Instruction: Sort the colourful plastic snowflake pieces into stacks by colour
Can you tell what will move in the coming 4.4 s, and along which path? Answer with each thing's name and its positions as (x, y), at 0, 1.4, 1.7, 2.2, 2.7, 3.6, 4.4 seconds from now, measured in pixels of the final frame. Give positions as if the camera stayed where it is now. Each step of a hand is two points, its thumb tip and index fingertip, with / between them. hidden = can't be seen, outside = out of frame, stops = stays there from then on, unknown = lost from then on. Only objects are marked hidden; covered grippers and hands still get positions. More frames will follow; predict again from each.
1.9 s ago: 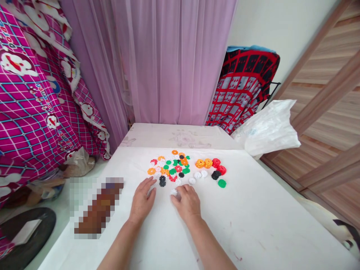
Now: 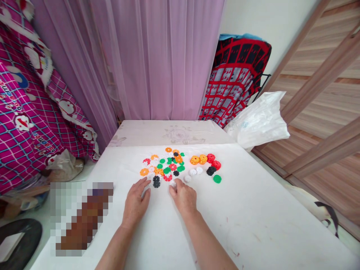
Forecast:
red snowflake piece: (167, 177) (164, 177) (166, 181) (171, 189) stops
green snowflake piece: (167, 170) (166, 170) (163, 180) (164, 184) stops
white snowflake piece: (173, 184) hidden hidden (170, 183) (175, 181) (188, 179) (188, 178)
left hand: (148, 189)/(150, 182) (148, 190)/(151, 181) (152, 194)/(156, 184) (152, 193)/(157, 189) (152, 192)/(157, 190) (145, 187)/(150, 185) (143, 188)/(148, 183)
right hand: (174, 186)/(175, 183) (163, 182)/(163, 174) (164, 189)/(161, 186) (168, 188)/(169, 181) (176, 183)/(177, 179) (189, 179)/(189, 176) (168, 188)/(164, 186)

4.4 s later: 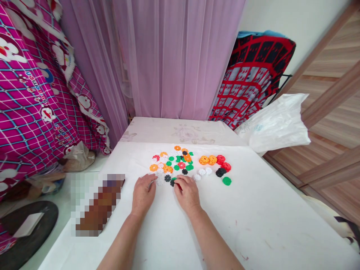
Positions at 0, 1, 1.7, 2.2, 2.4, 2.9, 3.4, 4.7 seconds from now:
black snowflake piece: (173, 182) (229, 169) (213, 181) (216, 179) stops
right hand: (177, 184)/(173, 182) (228, 171)/(225, 172) (217, 181)/(213, 181) (212, 187)/(210, 184) (214, 186)/(212, 183) (222, 185)/(220, 181) (220, 186)/(217, 180) (228, 176)/(226, 176)

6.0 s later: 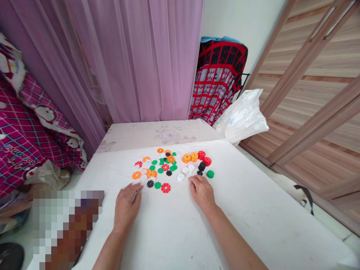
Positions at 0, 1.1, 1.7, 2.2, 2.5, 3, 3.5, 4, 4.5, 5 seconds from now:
black snowflake piece: (169, 173) (169, 173) (169, 173) (168, 173) (170, 176) (173, 181) (190, 175) (200, 173) stops
right hand: (193, 183)/(188, 181) (184, 185)/(178, 184) (180, 183)/(175, 182) (172, 181)/(170, 174) (174, 183)/(170, 177) (174, 185)/(173, 182) (189, 180)/(191, 175) (201, 178)/(203, 174) (202, 180)/(200, 178) (180, 162)/(178, 160)

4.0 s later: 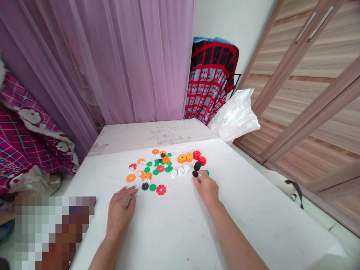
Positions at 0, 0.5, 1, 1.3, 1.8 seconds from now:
black snowflake piece: (163, 155) (163, 155) (163, 155) (163, 155) (169, 163)
right hand: (196, 178)/(198, 174) (198, 180)/(196, 178) (176, 163)/(173, 161) (164, 156)/(166, 155) (169, 166)/(169, 163)

